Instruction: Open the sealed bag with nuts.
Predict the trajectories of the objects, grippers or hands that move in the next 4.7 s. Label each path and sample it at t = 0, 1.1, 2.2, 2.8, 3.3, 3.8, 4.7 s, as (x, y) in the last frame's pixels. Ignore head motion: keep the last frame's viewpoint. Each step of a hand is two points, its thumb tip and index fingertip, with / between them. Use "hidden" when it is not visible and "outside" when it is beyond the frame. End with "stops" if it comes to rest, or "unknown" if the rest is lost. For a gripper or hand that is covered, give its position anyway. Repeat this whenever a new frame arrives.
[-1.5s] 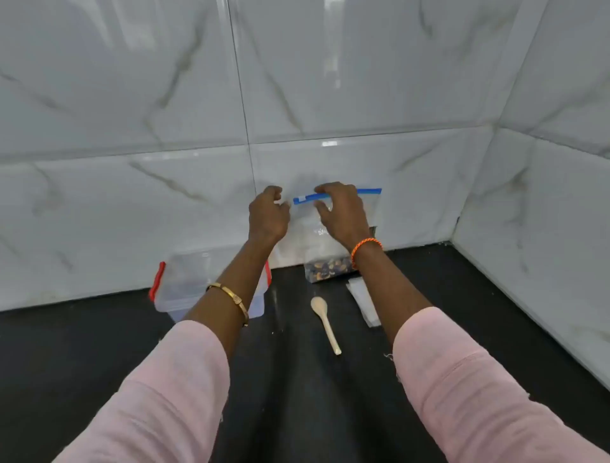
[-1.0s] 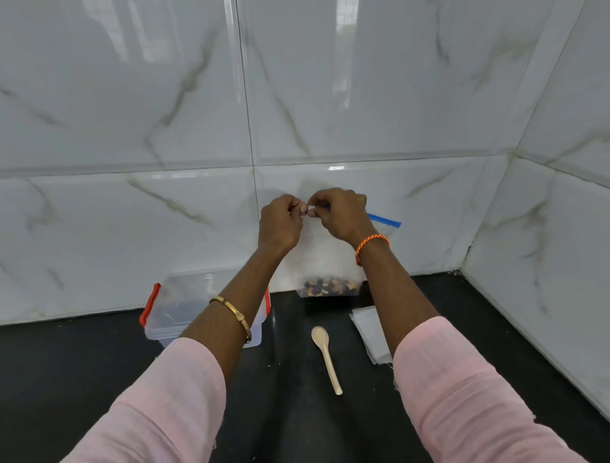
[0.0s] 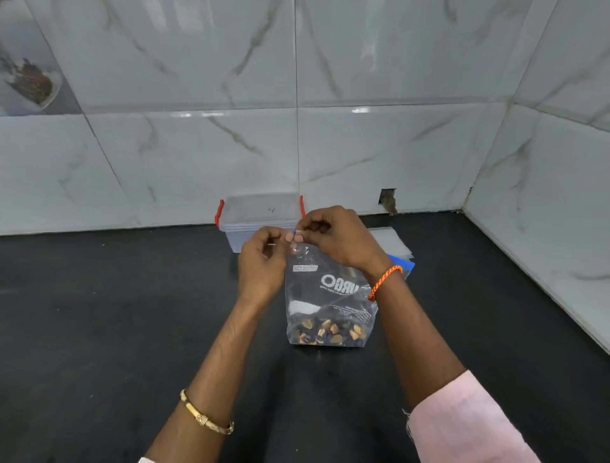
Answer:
large clear zip bag of nuts with blue seal: (334, 294) (309, 292) (335, 290) (324, 296) (321, 300) (331, 294) (315, 306)
left hand: (289, 231)/(293, 235) (301, 237)/(302, 248) (323, 245)/(328, 253) (314, 277)/(305, 266) (324, 254)/(291, 255) (287, 284)/(295, 288) (288, 292)/(294, 293)
right hand: (294, 234)/(296, 233) (312, 255)/(316, 267) (349, 238)/(350, 240) (346, 267)/(341, 267) (332, 261)/(331, 262) (357, 274)/(354, 273) (358, 283)/(357, 282)

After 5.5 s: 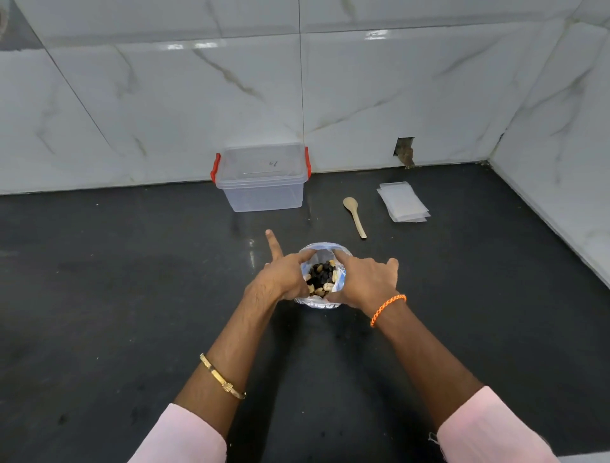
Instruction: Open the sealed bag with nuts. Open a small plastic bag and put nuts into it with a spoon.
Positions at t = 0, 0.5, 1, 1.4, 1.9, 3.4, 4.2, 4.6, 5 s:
small clear plastic zip bag: (403, 201) (403, 201) (403, 201) (403, 201) (402, 196) (345, 211) (342, 210) (330, 207) (353, 210)
left hand: (296, 297)/(313, 247) (312, 278)/(296, 272) (313, 254)/(287, 248) (389, 193)/(392, 191) (403, 210)/(404, 206) (347, 220)/(342, 234) (339, 226)/(336, 235) (318, 213)/(318, 227) (338, 192)/(339, 207)
right hand: (327, 290)/(334, 253) (336, 273)/(343, 264) (329, 265)/(336, 262) (417, 194)/(422, 196) (418, 199)/(418, 198) (351, 215)/(344, 219) (357, 218)/(357, 212) (351, 226)/(335, 219) (354, 215)/(352, 211)

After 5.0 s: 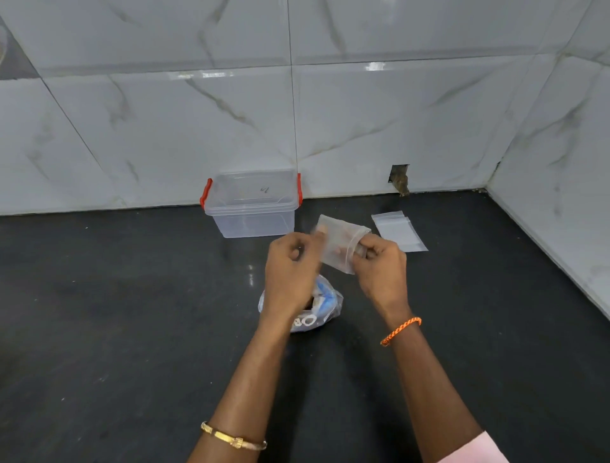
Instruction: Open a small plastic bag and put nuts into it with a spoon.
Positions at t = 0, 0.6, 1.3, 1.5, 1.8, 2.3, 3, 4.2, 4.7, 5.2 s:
wooden spoon: (347, 240) (347, 240) (347, 240) (347, 242) (344, 231) (314, 294) (316, 301) (333, 291) (357, 244) (325, 214)
small clear plastic zip bag: (339, 243) (318, 250) (286, 248) (261, 252) (242, 282) (261, 339) (303, 342) (257, 325) (296, 248) (306, 236)
left hand: (322, 227)/(324, 241) (321, 225)/(313, 231) (281, 230)/(280, 233) (257, 230)/(258, 230) (241, 259)/(238, 263) (264, 307)/(263, 312) (291, 318)/(292, 315) (255, 286)/(249, 297) (280, 228)/(287, 231) (288, 224)/(296, 225)
right hand: (341, 249)/(340, 244) (332, 261)/(323, 259) (362, 227)/(353, 223) (345, 246)/(356, 248) (346, 240)/(356, 236) (321, 287)/(322, 286) (327, 293)/(325, 296) (349, 293)/(349, 295) (374, 241)/(374, 247) (321, 213)/(319, 214)

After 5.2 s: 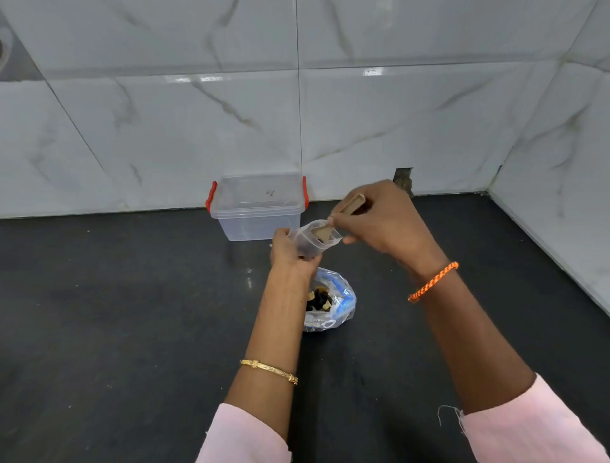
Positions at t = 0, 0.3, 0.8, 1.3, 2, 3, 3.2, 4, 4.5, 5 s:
wooden spoon: (338, 218) (319, 220) (332, 281) (329, 291) (332, 288) (357, 234) (356, 232) (340, 281) (328, 285) (334, 284)
small clear plastic zip bag: (315, 240) (303, 239) (255, 293) (298, 325) (298, 318) (302, 257) (310, 251) (252, 288) (283, 305) (291, 308)
left hand: (297, 228)/(304, 228) (294, 227)/(304, 225) (248, 279)/(257, 278) (280, 306)/(293, 304) (281, 312)/(298, 302) (280, 253)/(292, 249) (287, 253)/(303, 247) (237, 299)/(254, 289) (264, 316)/(276, 301) (272, 313)/(287, 301)
right hand: (334, 217)/(332, 217) (318, 220)/(317, 212) (331, 276)/(332, 280) (331, 284)/(332, 288) (338, 279)/(335, 288) (377, 215)/(377, 222) (365, 214)/(365, 224) (340, 274)/(341, 281) (332, 282)/(332, 286) (334, 273)/(337, 285)

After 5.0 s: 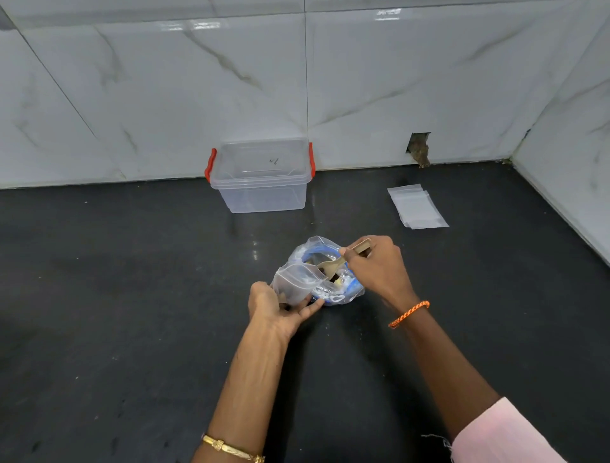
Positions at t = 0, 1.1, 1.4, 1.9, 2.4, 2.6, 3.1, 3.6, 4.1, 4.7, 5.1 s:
wooden spoon: (342, 260) (366, 227) (374, 186) (346, 177) (343, 268) (336, 262) stops
small clear plastic zip bag: (296, 284) (277, 252) (308, 219) (305, 215) (281, 221) (295, 217) (355, 199) (353, 199) (350, 202) (350, 201) (347, 194)
left hand: (277, 288)/(292, 276) (258, 257)/(276, 249) (287, 229)/(303, 222) (295, 232)/(310, 219) (273, 234)/(287, 221) (285, 225)/(302, 218) (324, 190)/(313, 192) (339, 215)/(339, 210) (344, 179)/(339, 181) (337, 178)/(334, 177) (335, 175)/(332, 173)
right hand: (343, 248)/(346, 260) (381, 212)/(379, 219) (379, 167)/(382, 179) (340, 175)/(340, 175) (347, 261)/(352, 267) (340, 220)/(355, 186) (357, 174)/(358, 167) (358, 174)/(361, 165) (364, 181)/(368, 170) (367, 171)/(364, 161) (362, 165)/(362, 160)

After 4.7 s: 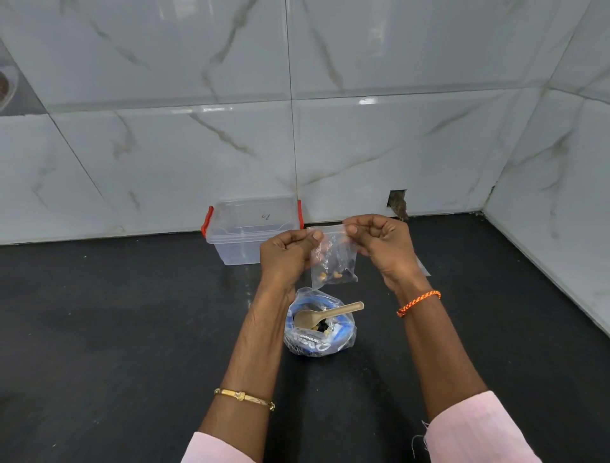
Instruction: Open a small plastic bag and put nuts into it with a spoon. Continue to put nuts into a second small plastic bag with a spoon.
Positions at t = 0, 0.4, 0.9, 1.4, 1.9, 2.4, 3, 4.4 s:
small clear plastic zip bag: (333, 256) (329, 250) (309, 256) (246, 302) stops
small clear plastic zip bag: (398, 256) (398, 256) (398, 256) (398, 256) (398, 256) (398, 256) (410, 247) (328, 279)
left hand: (320, 235)/(318, 234) (318, 233)/(316, 231) (293, 234)/(291, 235) (236, 294)/(232, 295) (229, 269)/(219, 267) (392, 273)/(393, 267) (397, 232)/(378, 221) (330, 276)/(335, 284)
right hand: (346, 229)/(343, 221) (341, 224)/(341, 219) (315, 235)/(311, 237) (264, 287)/(262, 285) (271, 248)/(272, 252) (408, 265)/(426, 264) (427, 249)/(426, 247) (345, 273)/(330, 277)

